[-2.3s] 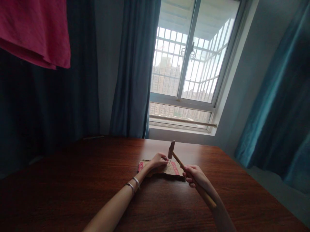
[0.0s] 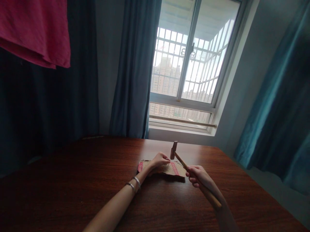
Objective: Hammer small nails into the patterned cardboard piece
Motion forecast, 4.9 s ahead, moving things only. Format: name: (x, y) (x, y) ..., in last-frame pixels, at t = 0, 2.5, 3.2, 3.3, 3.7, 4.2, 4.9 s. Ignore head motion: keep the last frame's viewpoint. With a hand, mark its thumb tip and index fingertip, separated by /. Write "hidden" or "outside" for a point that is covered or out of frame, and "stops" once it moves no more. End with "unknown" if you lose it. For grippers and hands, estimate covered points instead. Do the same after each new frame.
left hand: (170, 162)/(169, 163) (169, 162)/(169, 162) (168, 162)/(168, 163) (168, 162)/(167, 163) (168, 162)/(167, 164) (168, 162)/(168, 163) (159, 160)/(160, 157)

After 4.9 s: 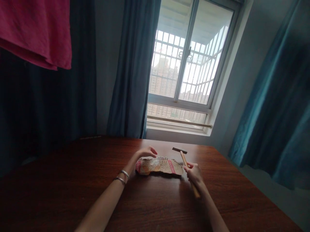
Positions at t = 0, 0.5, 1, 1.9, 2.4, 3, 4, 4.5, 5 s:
wooden-handled hammer: (187, 168) (187, 172) (188, 173) (183, 159) stops
patterned cardboard piece: (159, 167) (159, 167) (160, 168) (161, 167) (160, 169) (161, 168) (159, 170) (158, 174) (170, 163)
left hand: (157, 158)/(157, 156) (155, 169)/(156, 158) (155, 174)/(157, 160) (155, 173)/(158, 160) (155, 169)/(158, 161) (155, 168)/(159, 160) (154, 165)/(157, 162) (153, 166)/(158, 162) (152, 141)/(153, 139)
right hand: (185, 166)/(184, 164) (187, 171)/(185, 169) (187, 173)/(187, 169) (169, 166)/(168, 158) (168, 167)/(167, 162) (168, 166)/(167, 160) (169, 166)/(167, 163) unknown

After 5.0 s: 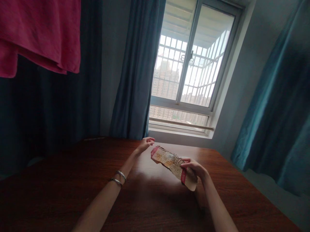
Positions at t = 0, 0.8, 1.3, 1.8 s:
wooden-handled hammer: (186, 162) (186, 162) (193, 180) (181, 166)
patterned cardboard piece: (173, 166) (215, 184) (214, 179) (213, 179)
left hand: (155, 143)/(156, 142) (188, 175)/(183, 168) (204, 182)/(197, 172) (185, 170)/(182, 159)
right hand: (182, 167)/(178, 164) (223, 184)/(224, 182) (213, 187)/(226, 189) (212, 188)/(227, 187)

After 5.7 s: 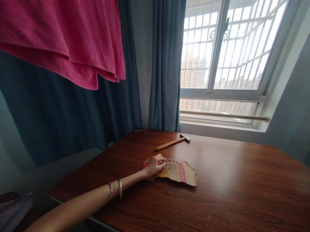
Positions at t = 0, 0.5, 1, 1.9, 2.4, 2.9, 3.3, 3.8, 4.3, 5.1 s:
small metal nail: (167, 162) (168, 163) (168, 162) (170, 150) (171, 153) stops
small metal nail: hidden hidden hidden (175, 165) (179, 151) (177, 154) (176, 157) stops
small metal nail: hidden hidden hidden hidden hidden hidden hidden (177, 164) (178, 164) (183, 152)
small metal nail: hidden hidden hidden hidden hidden hidden hidden (170, 165) (170, 164) (169, 155)
left hand: (166, 163)/(166, 164) (168, 163)/(169, 164) (168, 162)/(169, 163) (170, 151)/(169, 153) (170, 152)/(169, 154) (170, 152)/(171, 153) (169, 150)/(170, 153) (168, 165)/(169, 164) (169, 163)/(170, 164) (171, 153)/(169, 157)

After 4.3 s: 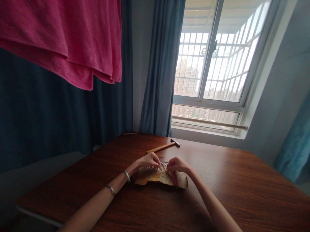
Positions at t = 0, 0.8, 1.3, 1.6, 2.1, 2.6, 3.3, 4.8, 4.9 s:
small metal nail: (167, 168) (173, 156) (171, 159) hidden hidden hidden hidden hidden hidden
small metal nail: (160, 168) (159, 159) (161, 159) hidden hidden hidden hidden hidden hidden
left hand: (159, 167)/(160, 168) (161, 157)/(159, 161) (162, 157)/(160, 161) (159, 167)/(160, 166) (162, 165)/(162, 166) (162, 158)/(160, 162) stops
right hand: (168, 170)/(168, 170) (172, 161)/(171, 162) (173, 160)/(172, 160) (168, 165)/(166, 165) (166, 169)/(165, 170) (171, 162)/(170, 163) (170, 162)/(168, 164) (169, 162)/(170, 166) (169, 162)/(169, 166)

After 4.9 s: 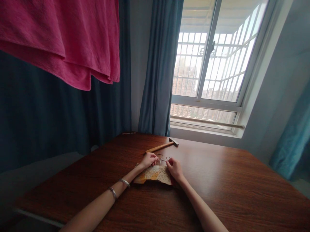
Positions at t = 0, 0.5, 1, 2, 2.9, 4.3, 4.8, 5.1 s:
patterned cardboard piece: (158, 175) (158, 176) (161, 181) (160, 182) (175, 189) (182, 172) (182, 170) (182, 169)
left hand: (160, 157)/(158, 160) (160, 169)/(161, 163) (151, 189)/(161, 167) (161, 165)/(160, 168) (175, 179)/(177, 176) (170, 159)/(169, 162) (164, 160)/(167, 161) (163, 154)/(168, 155)
right hand: (168, 161)/(168, 165) (164, 174)/(166, 167) (167, 175)/(169, 173) (167, 178)/(167, 171) (183, 187)/(180, 177) (195, 171)/(194, 166) (194, 168)/(193, 165) (194, 167)/(193, 168)

